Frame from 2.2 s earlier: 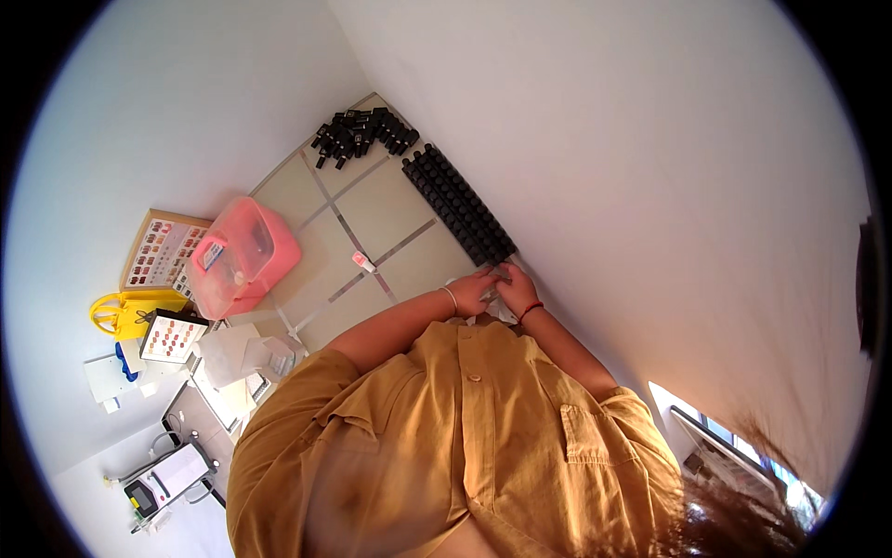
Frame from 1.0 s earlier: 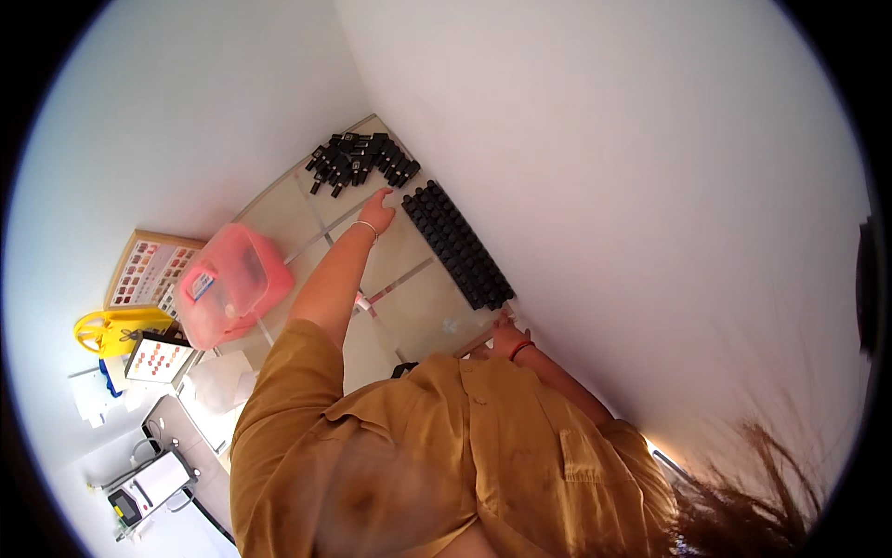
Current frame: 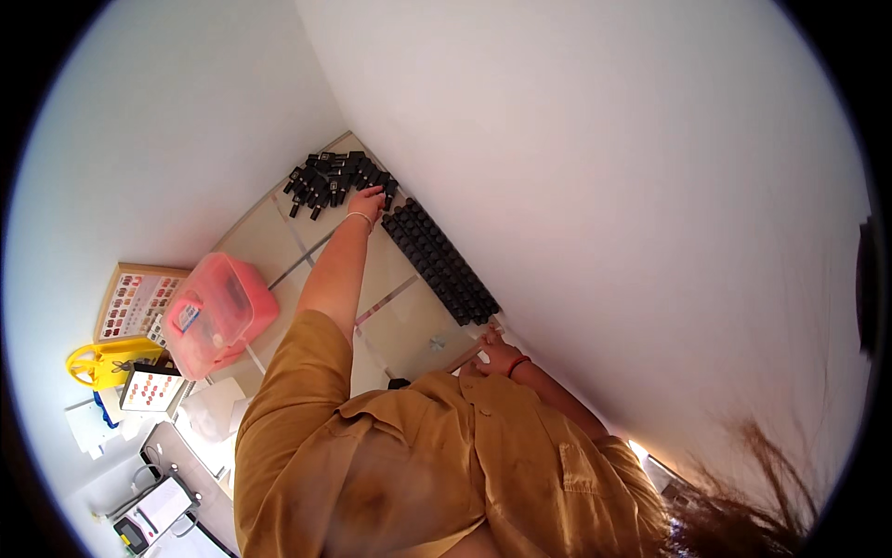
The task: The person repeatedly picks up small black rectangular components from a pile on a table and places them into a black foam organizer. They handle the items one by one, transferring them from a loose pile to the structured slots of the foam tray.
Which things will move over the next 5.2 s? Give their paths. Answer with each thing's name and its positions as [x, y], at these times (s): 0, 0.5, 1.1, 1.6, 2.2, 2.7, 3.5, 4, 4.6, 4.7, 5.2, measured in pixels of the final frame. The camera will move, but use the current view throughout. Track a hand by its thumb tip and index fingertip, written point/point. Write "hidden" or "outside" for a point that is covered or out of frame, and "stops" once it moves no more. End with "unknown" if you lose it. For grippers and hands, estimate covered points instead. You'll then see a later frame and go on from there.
small black nail polish bottle: [379, 187] [359, 236] [444, 344] [457, 335] [461, 324] [468, 320] hidden hidden hidden hidden hidden
small black nail polish bottle: [390, 190] [390, 190] [390, 190] [390, 190] [390, 190] [390, 190] [390, 190] [387, 190] [378, 269] [392, 288] [456, 348]
left hand: [382, 196]/[380, 187] [355, 242]/[352, 238] [447, 344]/[445, 339] [453, 337]/[450, 333] [460, 328]/[460, 325] [455, 328]/[460, 326] [374, 207]/[376, 208] [380, 188]/[386, 203] [358, 271]/[356, 268] [372, 289]/[372, 285] [454, 349]/[453, 342]
right hand: [476, 366]/[484, 337] [478, 362]/[481, 332] [476, 356]/[479, 332] [464, 364]/[462, 338] [467, 356]/[472, 327] [477, 336]/[478, 318] [475, 359]/[489, 330] [473, 364]/[489, 332] [477, 362]/[487, 330] [479, 356]/[486, 331] [467, 364]/[462, 348]

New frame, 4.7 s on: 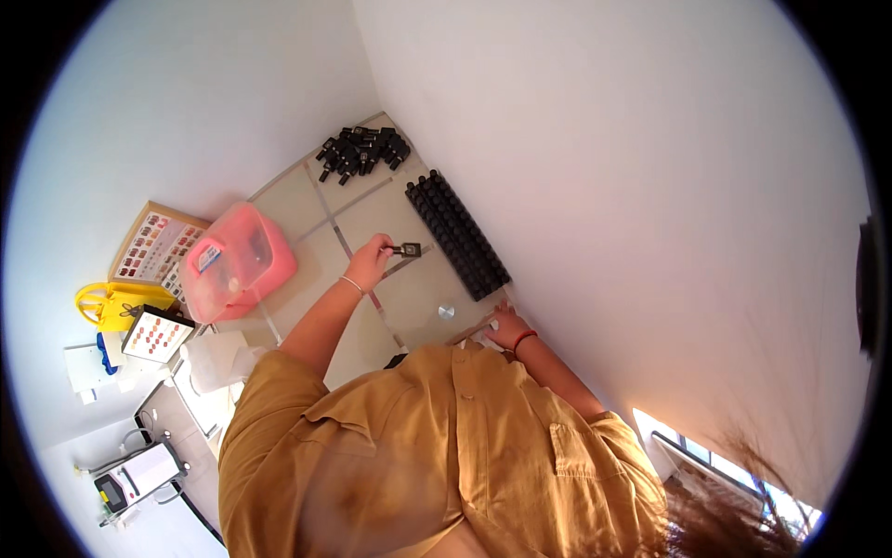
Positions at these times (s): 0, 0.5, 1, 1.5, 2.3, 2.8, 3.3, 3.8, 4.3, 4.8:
small black nail polish bottle: [408, 250] [465, 316] [478, 312] [482, 303] [497, 297] [503, 290] hidden hidden hidden hidden
small black nail polish bottle: hidden hidden hidden hidden [393, 161] [393, 161] [393, 161] [393, 171] [412, 229] [436, 301]
left hand: [389, 251]/[389, 247] [462, 318]/[462, 312] [475, 319]/[478, 308] [474, 324]/[480, 314] [493, 319]/[501, 308] [391, 250]/[391, 249] [397, 189]/[398, 175] [383, 196]/[391, 188] [362, 221]/[372, 215] [432, 299]/[432, 294]
right hand: [486, 332]/[495, 309] [473, 338]/[470, 323] [475, 334]/[469, 323] [482, 326]/[481, 309] [499, 310]/[501, 294] [487, 340]/[491, 317] [481, 335]/[488, 322] unknown

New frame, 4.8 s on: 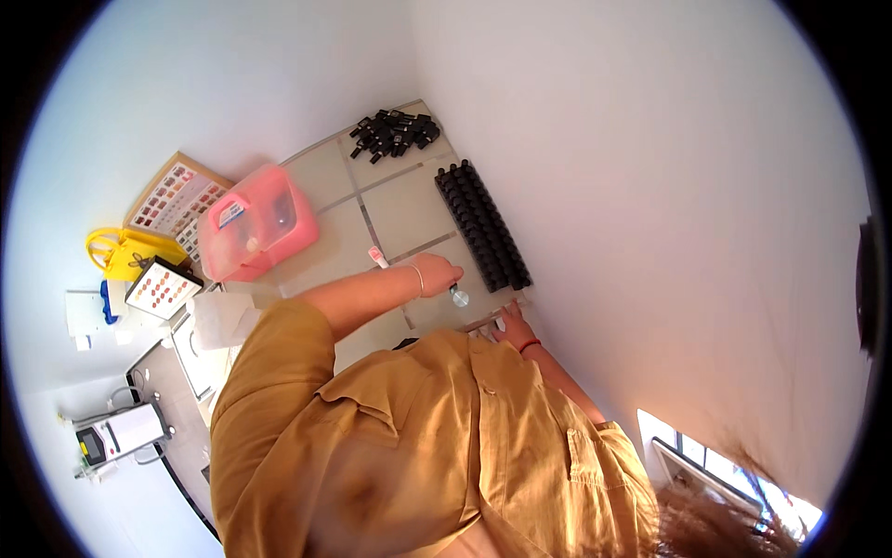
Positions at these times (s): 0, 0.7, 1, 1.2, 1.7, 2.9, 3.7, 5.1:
small black nail polish bottle: [454, 286] [484, 303] [480, 298] [480, 296] [490, 300] [504, 292] hidden hidden
small black nail polish bottle: hidden hidden hidden hidden hidden [397, 149] [397, 149] [429, 251]
left hand: [450, 284]/[450, 280] [480, 304]/[489, 304] [470, 299]/[485, 293] [469, 299]/[483, 293] [485, 311]/[497, 302] [492, 315]/[500, 302] [397, 179]/[400, 164] [422, 267]/[428, 261]
right hand: [490, 332]/[502, 307] [485, 332]/[489, 311] [481, 329]/[484, 306] [479, 328]/[484, 302] [481, 331]/[482, 307] [496, 314]/[503, 297] [493, 336]/[500, 317] [491, 333]/[498, 313]

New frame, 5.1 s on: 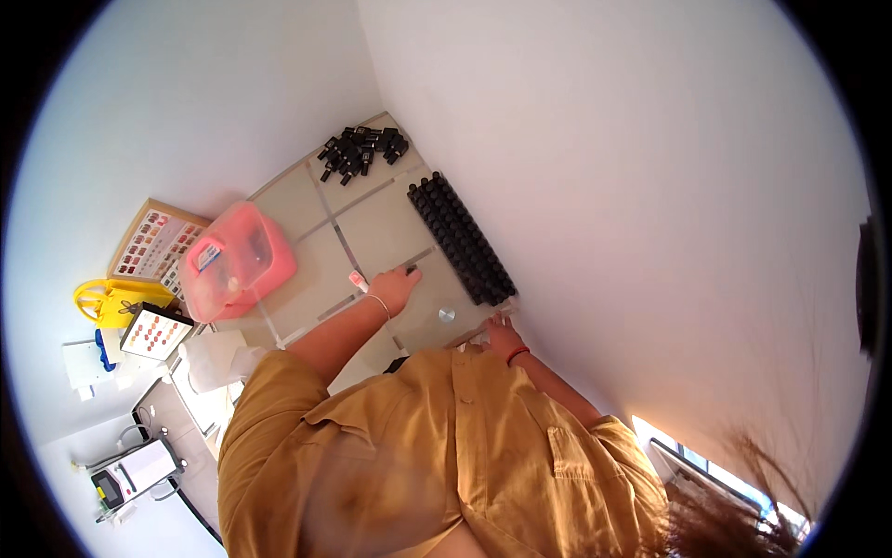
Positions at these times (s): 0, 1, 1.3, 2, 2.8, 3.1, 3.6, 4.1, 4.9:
small black nail polish bottle: [411, 271] [472, 314] [481, 309] [484, 305] hidden hidden hidden hidden hidden
left hand: [407, 286]/[412, 279] [461, 329]/[466, 317] [470, 322]/[474, 309] [471, 310]/[481, 298] [464, 297]/[474, 289] [459, 287]/[466, 284] [314, 394]/[316, 410] outside [320, 228]/[346, 230]
right hand: [484, 343]/[489, 321] [488, 324]/[490, 308] [493, 322]/[497, 304] [508, 304]/[505, 290] [506, 294]/[500, 283] [501, 286]/[494, 277] [489, 313]/[489, 311] [479, 331]/[483, 326] [478, 340]/[482, 334]

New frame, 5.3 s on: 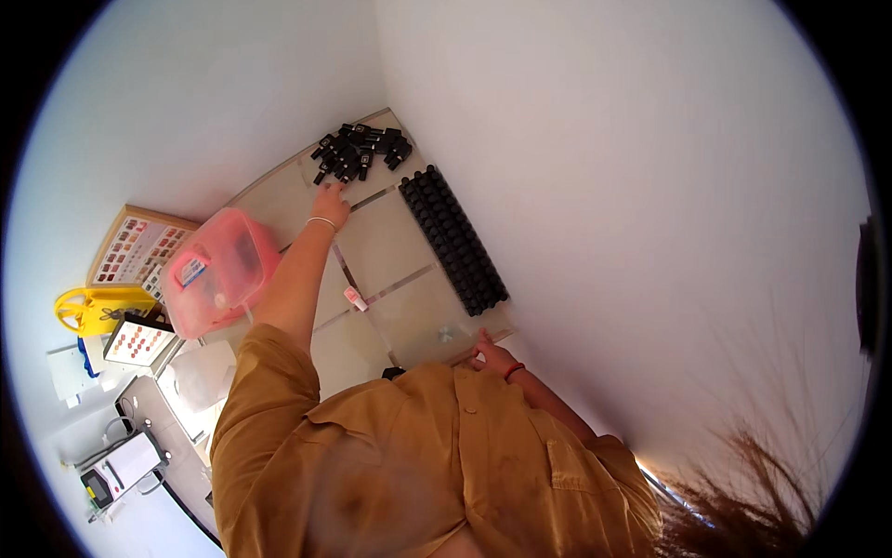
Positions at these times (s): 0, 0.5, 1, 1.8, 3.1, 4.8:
small black nail polish bottle: [347, 174] [348, 181] [410, 302] [470, 336] [496, 302] hidden
small black nail polish bottle: [364, 163] [364, 163] [364, 163] [364, 163] [364, 163] [426, 321]
left hand: [345, 201]/[342, 187] [343, 210]/[346, 200] [404, 313]/[409, 305] [447, 351]/[454, 341] [462, 348]/[460, 349] [413, 327]/[419, 322]
right hand: [472, 363]/[476, 357] [472, 364]/[475, 358] [469, 361]/[472, 345] [470, 355]/[477, 328] [487, 343]/[494, 320] [478, 357]/[486, 324]

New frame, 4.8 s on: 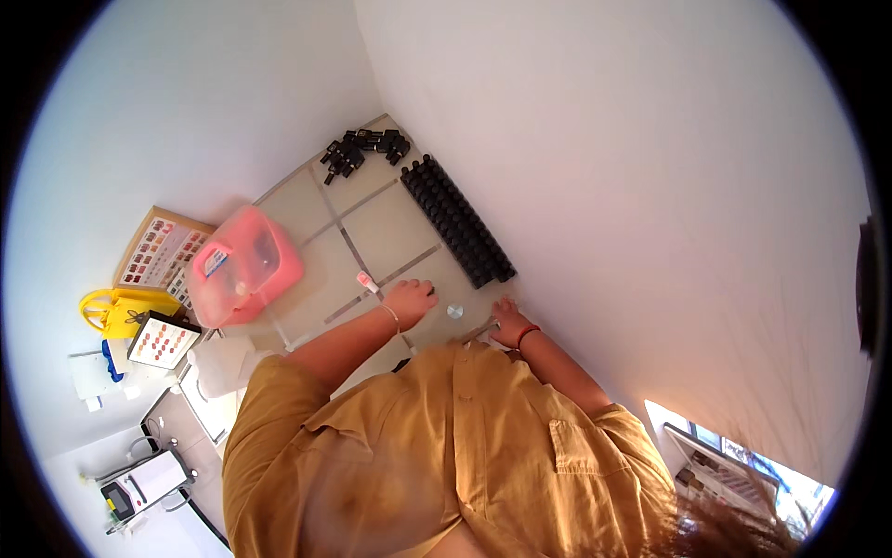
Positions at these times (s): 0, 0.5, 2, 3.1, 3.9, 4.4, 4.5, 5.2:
small black nail polish bottle: [431, 290] [472, 311] [498, 284] hidden hidden hidden hidden hidden
small black nail polish bottle: [346, 170] [346, 170] [346, 170] [345, 168] [418, 282] [475, 300] [479, 299] [484, 295]
left hand: [423, 305]/[428, 301] [458, 321]/[464, 315] [482, 301]/[488, 289] [356, 196]/[353, 180] [420, 303]/[424, 298] [466, 317]/[474, 309] [469, 315]/[479, 306] [473, 322]/[480, 300]
right hand: [491, 336]/[496, 304] [481, 344]/[483, 312] [491, 312]/[498, 284] [496, 341]/[510, 304] [496, 328]/[506, 291] [489, 341]/[496, 307] [487, 341]/[493, 308] [477, 331]/[484, 298]

